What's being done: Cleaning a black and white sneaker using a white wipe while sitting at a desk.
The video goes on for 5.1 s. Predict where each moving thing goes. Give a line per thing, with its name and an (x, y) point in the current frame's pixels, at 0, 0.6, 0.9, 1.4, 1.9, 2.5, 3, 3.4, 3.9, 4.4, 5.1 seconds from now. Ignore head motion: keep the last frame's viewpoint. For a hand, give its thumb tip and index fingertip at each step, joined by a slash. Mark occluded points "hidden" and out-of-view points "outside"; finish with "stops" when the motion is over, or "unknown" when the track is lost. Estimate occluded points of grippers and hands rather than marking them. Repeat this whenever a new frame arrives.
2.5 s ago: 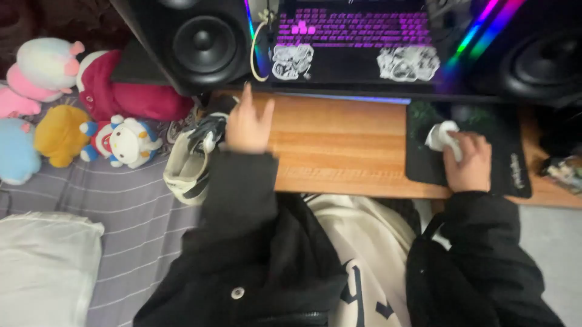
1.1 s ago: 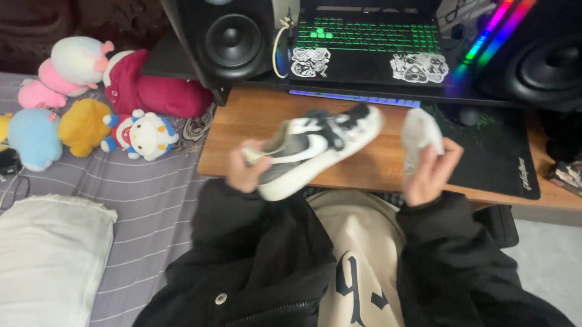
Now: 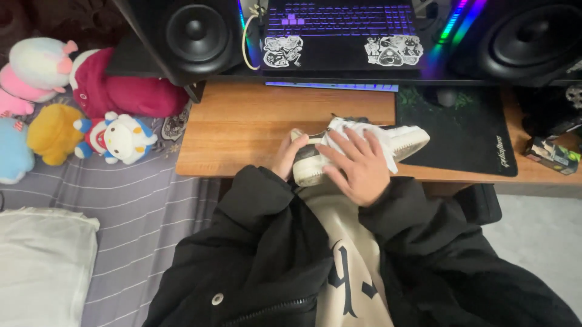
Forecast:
black and white sneaker: (359, 152) (351, 153) (361, 152) (357, 152) (358, 157) (346, 145) (353, 151) (358, 153) (362, 146) (354, 152) (360, 145)
white wipe: (359, 139) (404, 135) (322, 169) (425, 134) (357, 149) (393, 120) (365, 132) (425, 124) (330, 140) (414, 116) (323, 156)
left hand: (314, 134)/(308, 131) (306, 142)/(307, 144) (307, 142)/(307, 144) (309, 141)/(309, 138) (310, 147)/(307, 145) (317, 147)/(307, 144) (317, 156)/(308, 145) (320, 159)/(311, 149) (314, 158)/(307, 151) (317, 159)/(309, 151) (314, 158)/(312, 147)
right hand: (324, 168)/(319, 147) (412, 137)/(410, 133) (327, 176)/(321, 170) (438, 140)/(432, 132) (364, 157)/(360, 151) (401, 134)/(397, 128) (372, 136)/(364, 129) (434, 117)/(430, 108) (338, 156)/(328, 146) (420, 126)/(416, 114) (330, 170)/(325, 161)

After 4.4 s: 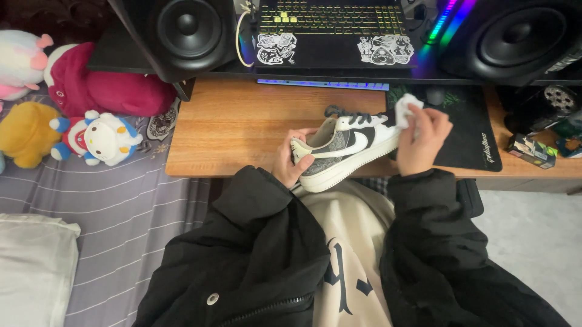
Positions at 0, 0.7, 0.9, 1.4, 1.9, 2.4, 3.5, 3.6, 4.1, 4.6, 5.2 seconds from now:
black and white sneaker: (349, 147) (355, 140) (355, 140) (350, 137) (349, 138) (352, 136) (349, 138) (350, 138) (346, 138) (352, 136) (347, 137)
white wipe: (406, 111) (319, 152) (319, 153) (314, 141) (327, 151) (306, 149) (409, 99) (409, 102) (376, 115) (295, 175) (392, 107)
left hand: (314, 155)/(304, 147) (310, 153)/(307, 142) (305, 150)/(309, 139) (288, 141)/(303, 141) (288, 136)/(305, 142) (289, 135)/(305, 140) (314, 149)/(304, 139) (316, 150)/(305, 140) (303, 140)/(302, 139) (293, 133)/(312, 140) (316, 149)/(307, 140)
right hand: (412, 121)/(409, 109) (326, 165)/(321, 156) (329, 164)/(323, 153) (324, 158)/(315, 144) (334, 163)/(326, 152) (313, 165)/(309, 158) (418, 98)/(418, 93) (416, 103)/(412, 96) (382, 122)/(378, 120) (297, 190)/(292, 185) (401, 109)/(399, 107)

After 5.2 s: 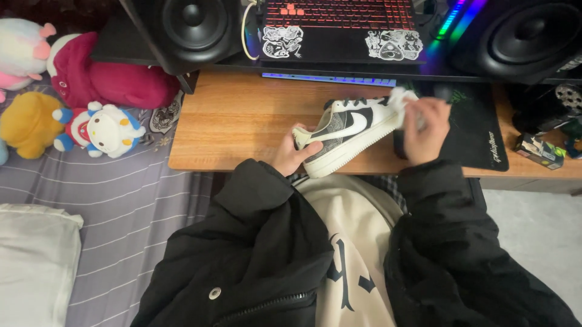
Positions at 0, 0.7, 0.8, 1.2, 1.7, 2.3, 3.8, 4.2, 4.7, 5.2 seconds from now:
white wipe: (400, 104) (399, 103) (363, 124) (298, 161) (353, 128) (295, 166) (321, 164) (339, 147) (403, 90) (360, 119)
left hand: (321, 144)/(312, 135) (320, 143)/(312, 133) (311, 138)/(308, 134) (296, 125)/(313, 131) (298, 126)/(311, 129) (297, 121)/(312, 127) (310, 129)/(317, 121) (320, 149)/(316, 127) (319, 150)/(315, 135) (317, 139)/(304, 125)
right hand: (409, 106)/(407, 103) (411, 101)/(411, 97) (374, 120)/(374, 125) (297, 170)/(295, 167) (359, 127)/(355, 123) (294, 181)/(290, 178) (296, 189)/(290, 183) (345, 147)/(339, 143) (414, 82)/(416, 82) (363, 127)/(362, 118)

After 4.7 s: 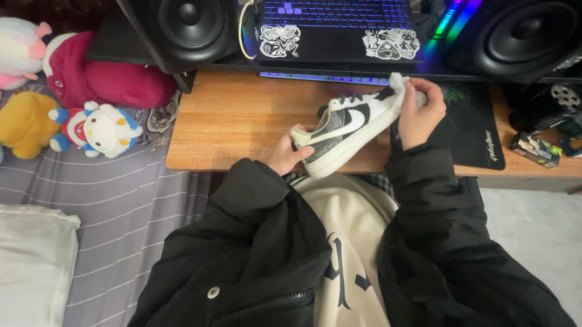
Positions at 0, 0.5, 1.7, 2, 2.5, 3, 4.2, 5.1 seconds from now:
white wipe: (399, 91) (357, 120) (343, 134) (294, 167) (319, 135) (300, 175) (332, 171) (343, 125)
left hand: (317, 151)/(312, 135) (314, 140)/(301, 126) (311, 138)/(300, 129) (287, 120)/(312, 131) (281, 126)/(308, 129) (284, 125)/(308, 137) (292, 132)/(307, 141) (298, 152)/(303, 151)
right hand: (411, 82)/(412, 83) (360, 127)/(359, 119) (354, 135)/(350, 133) (294, 184)/(287, 177) (325, 136)/(321, 129) (294, 195)/(289, 192) (341, 172)/(336, 171) (344, 141)/(342, 133)

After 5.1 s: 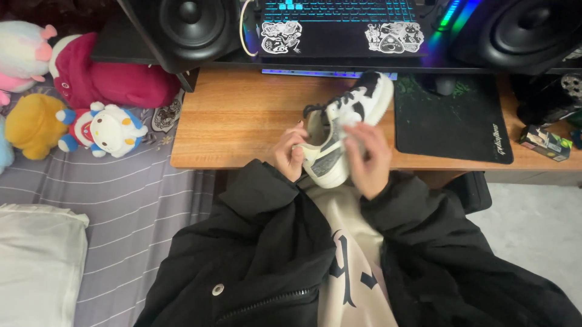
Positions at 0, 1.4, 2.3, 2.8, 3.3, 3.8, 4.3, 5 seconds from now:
black and white sneaker: (346, 125) (291, 127) (301, 145) (306, 147) (311, 138) stops
white wipe: (346, 123) (349, 146) (363, 154) (335, 120) (360, 129) (363, 108) (359, 105) (367, 136)
left hand: (301, 150)/(307, 149) (355, 133)/(344, 135) (280, 173)/(274, 123) (273, 164)/(275, 124) (295, 162)/(277, 122) (300, 163)/(279, 125) (301, 165)/(281, 125) (293, 159)/(278, 125)
right hand: (347, 138)/(345, 130) (354, 131)/(348, 123) (357, 132)/(351, 124) (328, 119)/(322, 129) (366, 139)/(369, 109) (375, 113)/(361, 119) (371, 117)/(360, 96) (371, 119)/(356, 105)

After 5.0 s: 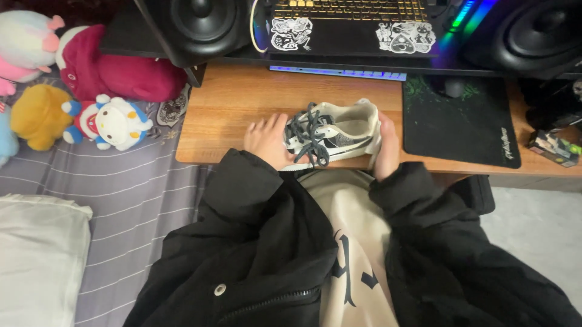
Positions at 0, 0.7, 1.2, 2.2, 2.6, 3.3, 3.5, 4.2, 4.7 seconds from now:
white wipe: (375, 136) (356, 95) (377, 131) (370, 127) (364, 92) (368, 107) (359, 87) (371, 126) (354, 92)
left hand: (298, 157)/(284, 122) (313, 159)/(287, 126) (311, 163)/(287, 124) (311, 157)/(287, 124) (315, 160)/(289, 125) (315, 161)/(288, 126) (317, 159)/(290, 125) (315, 116)/(298, 119) (288, 117)/(273, 90)
right hand: (379, 118)/(364, 104) (380, 105)/(364, 112) (380, 131)/(378, 117) (373, 132)/(382, 111) (379, 105)/(371, 86) (372, 117)/(378, 93) (378, 93)/(360, 86) (376, 127)/(379, 106) (383, 92)/(352, 90)

